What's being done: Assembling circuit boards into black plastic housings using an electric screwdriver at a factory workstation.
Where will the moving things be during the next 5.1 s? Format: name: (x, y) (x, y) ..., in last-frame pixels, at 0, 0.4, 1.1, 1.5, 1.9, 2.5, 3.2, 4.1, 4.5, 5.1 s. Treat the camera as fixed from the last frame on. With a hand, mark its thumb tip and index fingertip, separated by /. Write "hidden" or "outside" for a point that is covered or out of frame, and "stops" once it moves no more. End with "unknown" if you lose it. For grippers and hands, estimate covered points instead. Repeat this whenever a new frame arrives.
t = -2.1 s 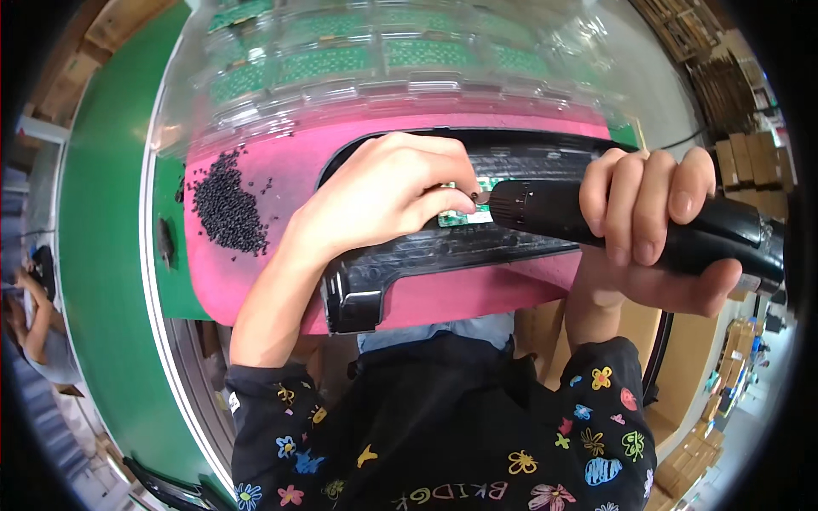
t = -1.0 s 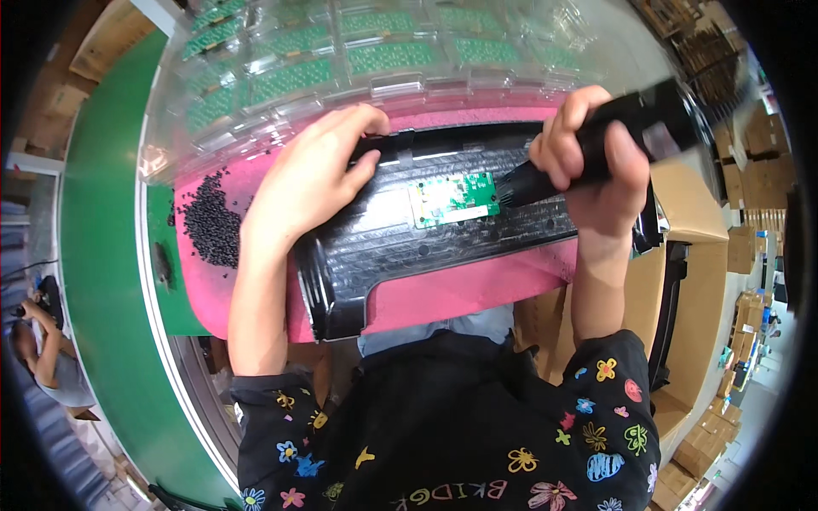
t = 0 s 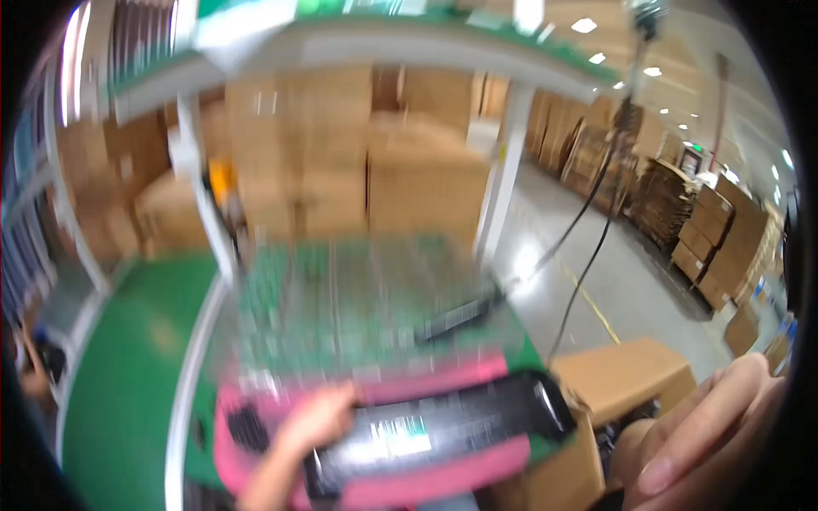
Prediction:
black plastic housing: (428, 432) (468, 403) (431, 430) (408, 426) (150, 368) (124, 404) hidden (137, 416) stops
black plastic housing: hidden hidden hidden hidden hidden hidden (586, 505) (518, 431) (425, 440) (425, 438)
left hand: (355, 413)/(359, 399) (356, 413)/(360, 390) (365, 403)/(364, 394) (305, 418)/(314, 404) (141, 436)/(142, 428) (124, 412)/(127, 411) (248, 341)/(220, 320) (355, 401)/(353, 368) (348, 418)/(348, 409) (354, 409)/(350, 405)
right hand: (651, 354)/(704, 243) (680, 386)/(767, 325) outside outside outside outside (584, 489)/(591, 489) (581, 421)/(573, 414) (464, 401)/(473, 411) (373, 265)/(369, 251)

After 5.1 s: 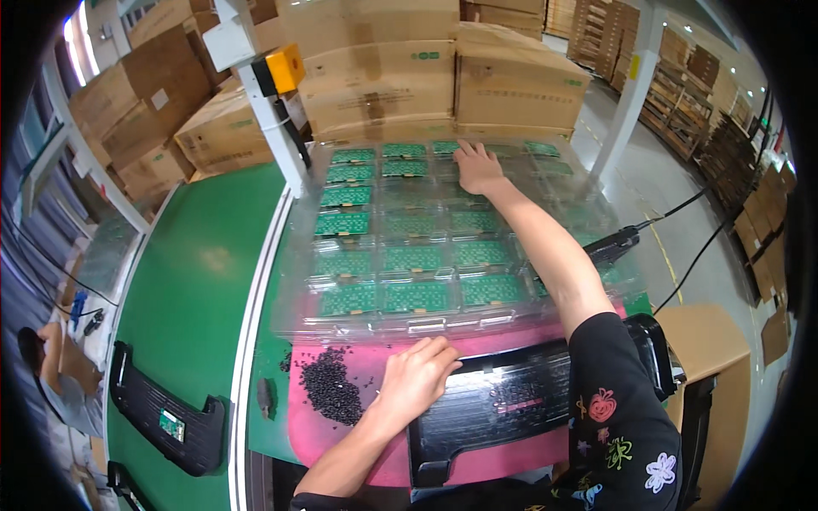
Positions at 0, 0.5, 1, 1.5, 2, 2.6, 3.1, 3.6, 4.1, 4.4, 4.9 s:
black electric screwdriver: (606, 249) (606, 249) (606, 249) (606, 249) (606, 249) (606, 249) (606, 249) (606, 249) (621, 237) (614, 330) (618, 354)
green circuit board: (446, 148) (446, 148) (458, 141) (513, 365) (525, 383) (513, 389) stops
left hand: (457, 364)/(452, 359) (455, 358)/(451, 353) (466, 366)/(464, 354) (472, 384)/(479, 346) (491, 407)/(493, 369) (479, 415)/(482, 380) (486, 416)/(489, 368) (351, 413)/(356, 396) (359, 389)/(359, 381) (491, 372)/(496, 361) (487, 368)/(488, 356)
right hand: (464, 172)/(457, 154) (466, 170)/(459, 152) (483, 168)/(473, 145) (532, 362)/(526, 346) (549, 398)/(552, 360) (535, 405)/(537, 369) (539, 399)/(539, 363) (596, 262)/(594, 241) (606, 256)/(628, 221) (601, 301)/(588, 294) (647, 330)/(624, 323)

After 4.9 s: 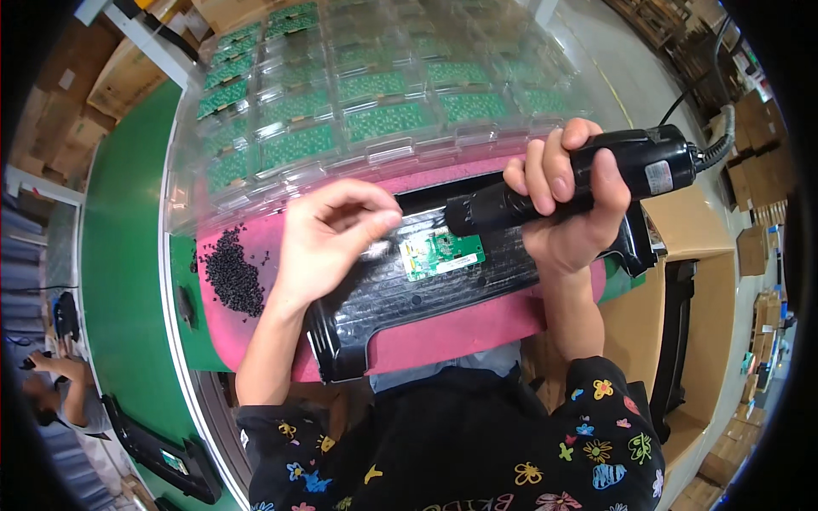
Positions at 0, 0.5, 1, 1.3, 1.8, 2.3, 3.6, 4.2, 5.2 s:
black electric screwdriver: (571, 183) (574, 187) (570, 208) (576, 225) (586, 176) (569, 180) (546, 210) (540, 218) (499, 205)
left hand: (391, 220)/(391, 203) (405, 234)/(403, 208) (420, 257)/(416, 239) (420, 257)/(414, 235) (391, 249)/(395, 230) (384, 261)/(401, 243) (426, 282)/(431, 234) (414, 273)/(426, 230) (386, 220)/(373, 214)
right hand: (615, 150)/(574, 136) (632, 158)/(599, 146) (643, 202)/(596, 176) (641, 251)/(600, 200) (567, 168)/(549, 149) (535, 186)/(529, 162) (623, 225)/(585, 184) (598, 255)/(567, 183) (480, 211)/(486, 160)

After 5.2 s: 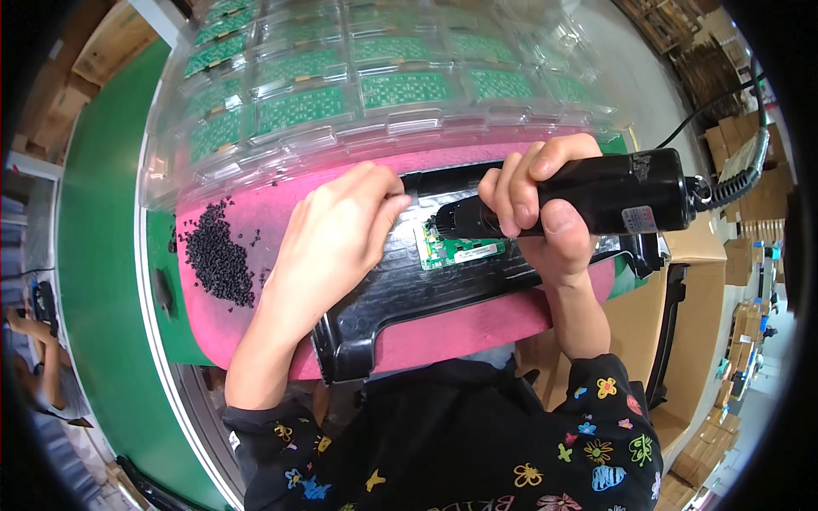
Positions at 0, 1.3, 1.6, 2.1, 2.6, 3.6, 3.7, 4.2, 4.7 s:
black electric screwdriver: (562, 202) (600, 226) (599, 232) (594, 215) (560, 209) (528, 169) (529, 164) (538, 163) (570, 197)
left hand: (405, 201)/(389, 193) (428, 251)/(416, 239) (431, 249)/(424, 241) (426, 239)/(413, 235) (402, 227)/(394, 217) (399, 221)/(388, 217) (400, 222)/(390, 218) (410, 233)/(398, 224) (413, 235)/(404, 221)
right hand: (538, 205)/(546, 148) (664, 251)/(636, 186) (680, 254)/(651, 192) (633, 225)/(610, 165) (566, 214)/(543, 166) (450, 189)/(462, 154) (442, 188)/(454, 152) (444, 191)/(452, 157) (565, 202)/(523, 165)

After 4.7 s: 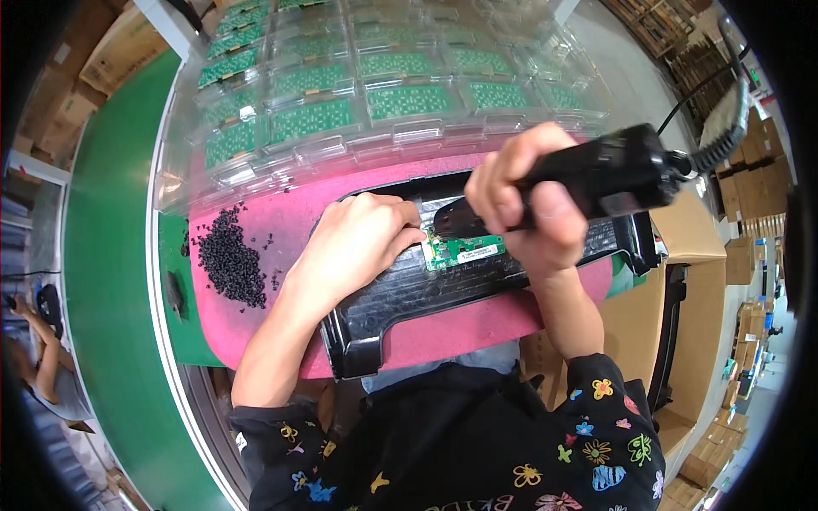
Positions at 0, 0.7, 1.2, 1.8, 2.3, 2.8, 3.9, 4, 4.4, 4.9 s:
black electric screwdriver: (556, 189) (594, 217) (574, 224) (543, 231) (576, 234) (624, 207) (615, 218) (596, 174) (552, 92) (547, 84)
black plastic housing: (476, 255) (476, 255) (476, 255) (476, 255) (476, 255) (476, 255) (474, 248) (472, 250) (480, 246) (419, 180)
green circuit board: (463, 247) (463, 247) (463, 247) (463, 247) (463, 247) (463, 247) (463, 247) (463, 247) (463, 247) (394, 248)
left hand: (417, 238)/(408, 225) (420, 240)/(416, 232) (431, 237)/(425, 225) (434, 220)/(408, 223) (432, 254)/(424, 239) (437, 280)/(442, 225) (385, 187)/(384, 173) (382, 192)/(378, 176) (380, 207)/(364, 193) (256, 214)/(249, 198)
right hand: (550, 192)/(513, 164) (678, 230)/(616, 186) (573, 257)/(527, 202) (447, 279)/(461, 228) (642, 252)/(585, 205) (642, 234)/(594, 189) (616, 288)/(571, 237) (612, 215)/(553, 172) (572, 98)/(581, 86) (709, 209)/(750, 196)

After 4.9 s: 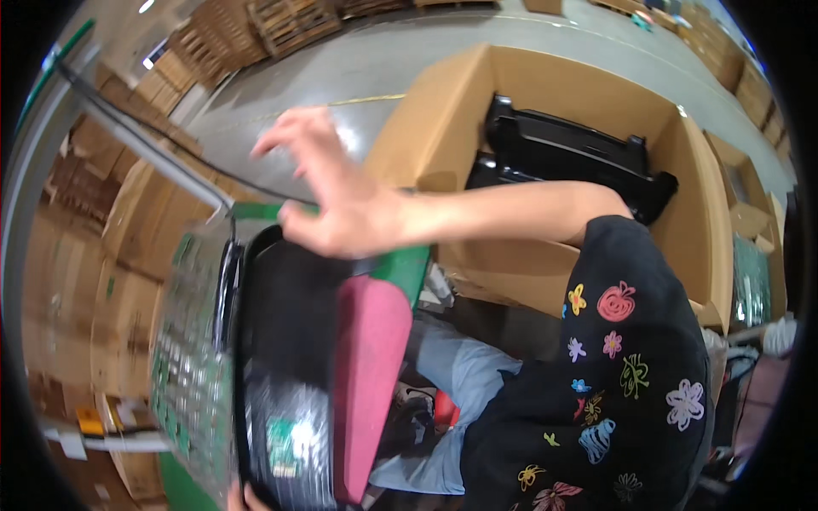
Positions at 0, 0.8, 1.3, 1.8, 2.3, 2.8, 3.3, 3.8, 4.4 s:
black plastic housing: (289, 390) hidden hidden hidden outside stops
black plastic housing: (575, 164) (582, 176) (592, 168) (505, 46) (353, 386) (343, 384) stops
green circuit board: (289, 447) hidden hidden hidden outside stops
green circuit board: (166, 369) (166, 369) (166, 369) (166, 369) (166, 369) (166, 369) (180, 395) (274, 407) (295, 405)
left hand: (246, 484)/(240, 481) outside (177, 470)/(158, 475) (236, 421)/(220, 411) (300, 421)/(290, 413) (286, 410)/(282, 413) (273, 415)/(266, 419) (285, 432)/(246, 415) (311, 434)/(283, 414)
right hand: (305, 203)/(278, 142) (576, 171)/(572, 154) (579, 152)/(585, 149) outside (395, 358)/(412, 356) (186, 372)/(172, 367) (183, 386)/(171, 386) (277, 396)/(262, 390) (333, 382)/(298, 365)

